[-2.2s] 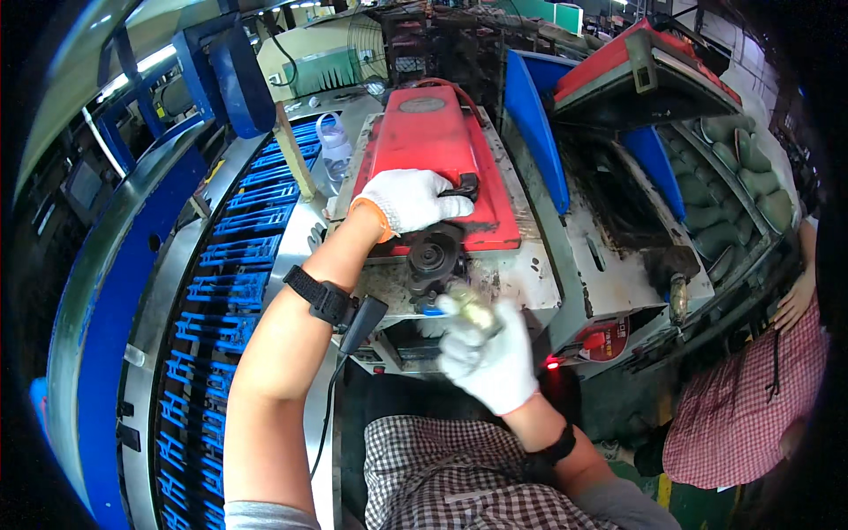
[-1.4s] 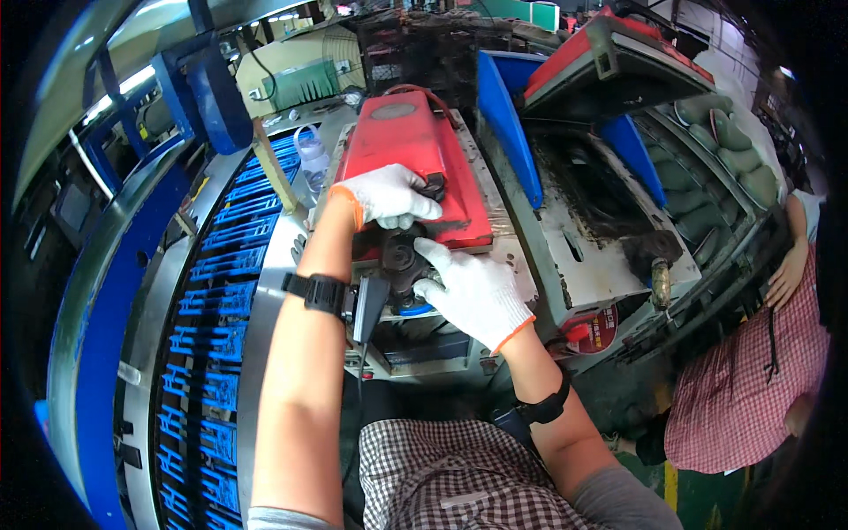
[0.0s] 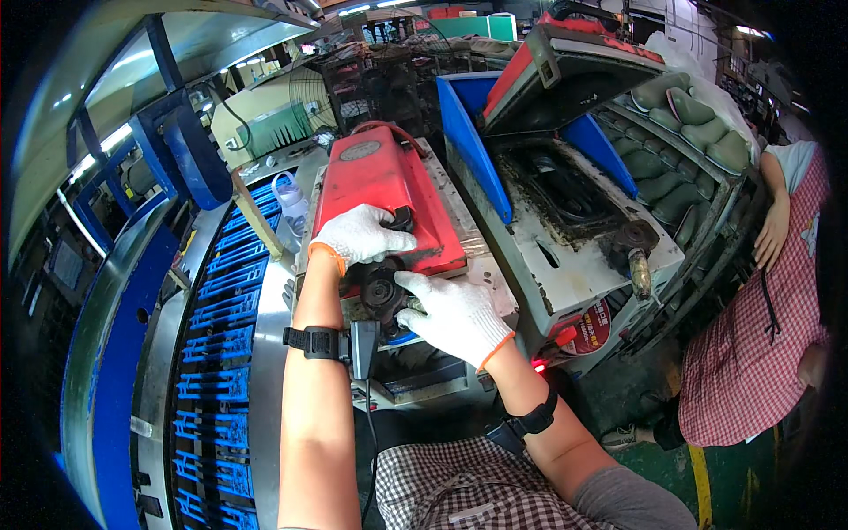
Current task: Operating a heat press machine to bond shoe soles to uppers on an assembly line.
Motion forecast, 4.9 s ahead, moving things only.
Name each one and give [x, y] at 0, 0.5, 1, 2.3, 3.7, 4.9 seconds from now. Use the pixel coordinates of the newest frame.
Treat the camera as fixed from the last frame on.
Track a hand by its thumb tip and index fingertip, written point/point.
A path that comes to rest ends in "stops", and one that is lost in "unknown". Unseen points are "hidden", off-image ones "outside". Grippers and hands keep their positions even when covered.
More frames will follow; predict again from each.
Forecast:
right hand: [405, 313]/[408, 274] [406, 313]/[409, 275] [405, 314]/[409, 277] [406, 313]/[411, 278] [403, 313]/[409, 276] [453, 240]/[468, 211]

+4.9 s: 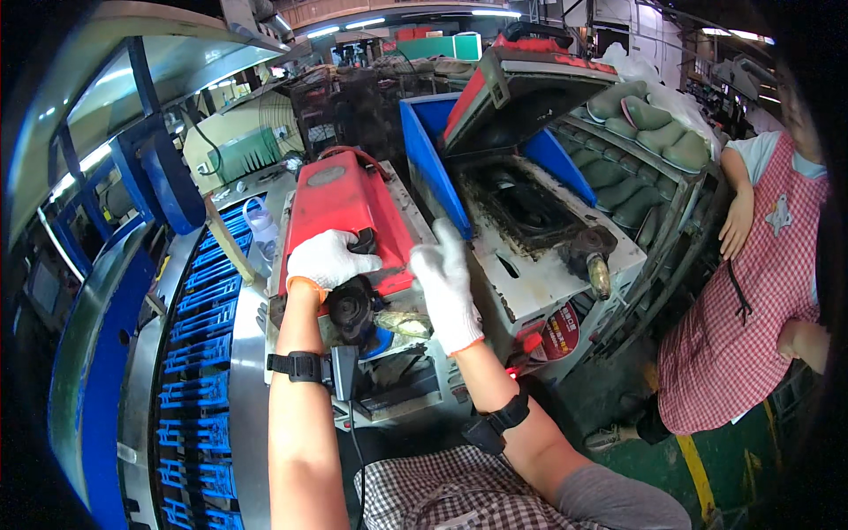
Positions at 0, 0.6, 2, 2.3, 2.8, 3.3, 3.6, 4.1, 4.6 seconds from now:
rotary locking latch with taped lever: [364, 311] [355, 315] [356, 316] [359, 318] [356, 315] [353, 319] stops
right hand: [414, 258]/[427, 230] [371, 326]/[365, 294] stops

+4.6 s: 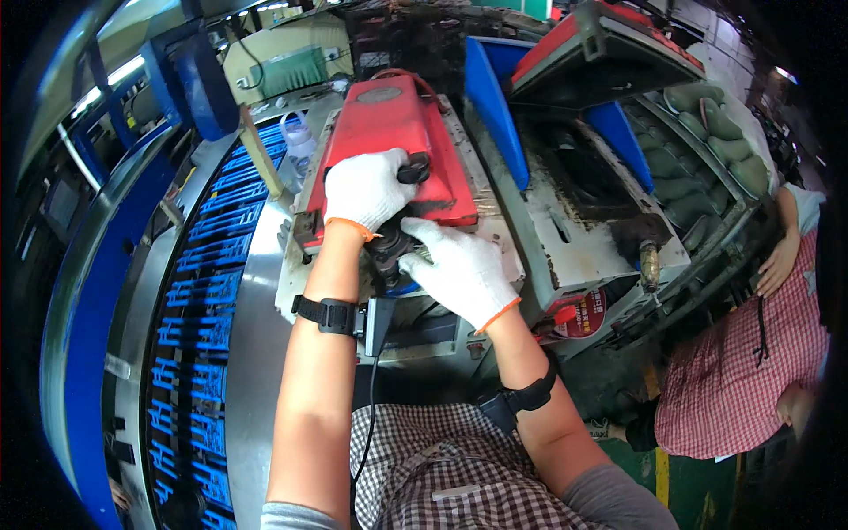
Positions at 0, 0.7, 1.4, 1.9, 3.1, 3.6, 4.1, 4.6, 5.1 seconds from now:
red press lid with black handle: [603, 57] [603, 57] [603, 57] [603, 57] [598, 69] [624, 130] [575, 144] [578, 140] [574, 146]
rotary locking latch with taped lever: [390, 249] [410, 238] [389, 239] [411, 244] stops
black shoe: [183, 505] [176, 493] [197, 444] [226, 388] [586, 157] [613, 173] hidden hidden hidden
left hand: [419, 189]/[404, 167] [179, 437]/[176, 452] [176, 473]/[174, 479] [220, 431]/[211, 405] [650, 24]/outside [648, 110]/[655, 75] [608, 205]/[637, 174] [608, 219]/[634, 173] [423, 175]/[405, 163]
right hand: [411, 260]/[417, 224] [431, 251]/[433, 216] [411, 256]/[419, 223] [400, 307]/[398, 255] [576, 165]/[580, 146] [631, 234]/[627, 205] [647, 282]/[646, 266] [698, 177]/[704, 161] [637, 190]/[644, 173]

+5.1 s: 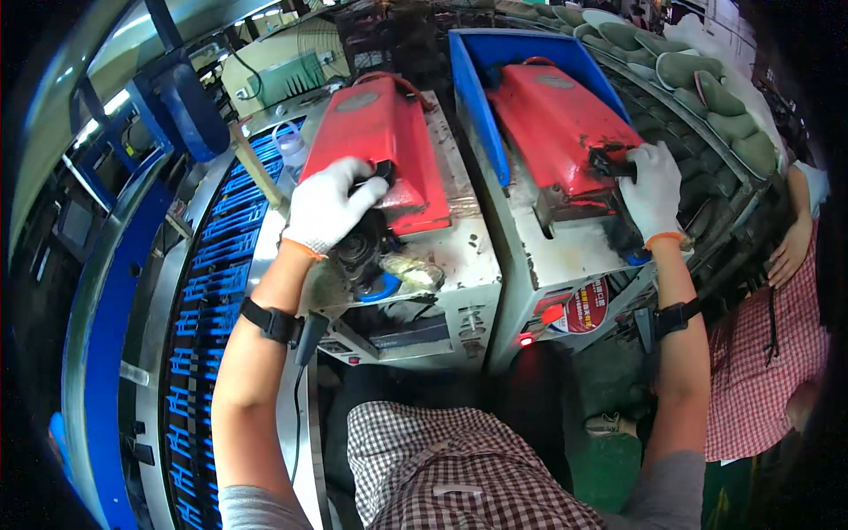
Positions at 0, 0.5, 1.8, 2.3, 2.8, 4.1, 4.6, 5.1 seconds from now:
rotary locking latch with taped lever: [375, 258] [375, 258] [375, 258] [375, 258] [375, 258] [375, 258] [375, 258] [356, 267]
left hand: [384, 185]/[369, 174] [396, 197]/[372, 184] [385, 188]/[370, 179] [384, 191]/[370, 180] [385, 191]/[371, 180] [391, 195]/[376, 179] [401, 191]/[381, 179] [390, 194]/[387, 186]
right hand: [626, 175]/[633, 156] [604, 167]/[611, 160] [608, 171]/[611, 158] [608, 170]/[610, 160] [608, 171]/[610, 162] [610, 169]/[611, 157] [513, 207]/[508, 182] [334, 319]/[330, 286]

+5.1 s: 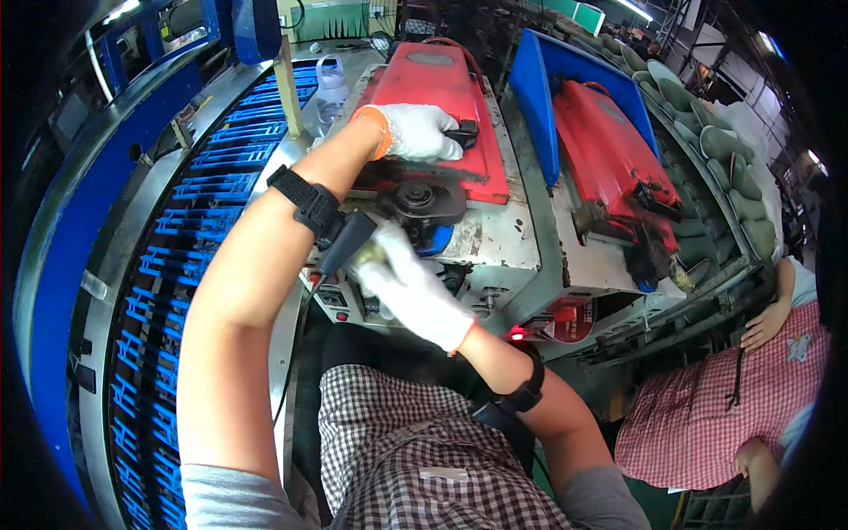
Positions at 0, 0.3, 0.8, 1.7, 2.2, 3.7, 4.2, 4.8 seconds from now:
red press lid with black handle: [428, 109] [429, 110] [466, 24] [443, 22] stops
black shoe: hidden hidden [418, 120] [235, 215] [173, 220] [189, 227] stops
left hand: [457, 155]/[449, 147] [450, 114]/[446, 97] [452, 26]/outside [211, 215]/[239, 191] [198, 215]/[194, 223] [221, 330]/[199, 322] stops
right hand: [370, 264]/[368, 228] [410, 242]/[392, 220] [389, 146]/[401, 107] [391, 167]/[382, 120] [506, 190]/[502, 169] [471, 203]/[463, 179] stops

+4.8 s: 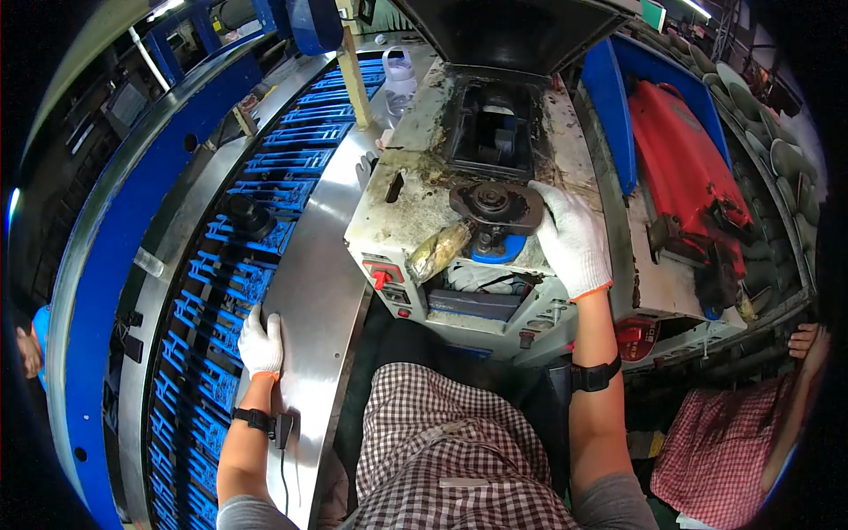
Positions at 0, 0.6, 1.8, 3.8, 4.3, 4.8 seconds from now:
red press lid with black handle: [514, 26] [514, 26] [514, 26] [522, 107] stops
rotary locking latch with taped lever: [477, 217] [477, 217] [477, 217] [462, 220] [484, 218] [493, 206]
black shoe: hidden [156, 440] [199, 390] hidden hidden hidden
left hand: [273, 316]/[256, 306] [270, 316]/[257, 308] [182, 393]/[188, 375] [534, 114]/[504, 127] [518, 164]/[493, 168] [509, 150]/[486, 153]
right hand: [543, 210]/[539, 185] [547, 212]/[537, 185] [575, 188]/[566, 175] [423, 265]/[394, 253] [473, 241]/[455, 253] [788, 289]/[795, 275]

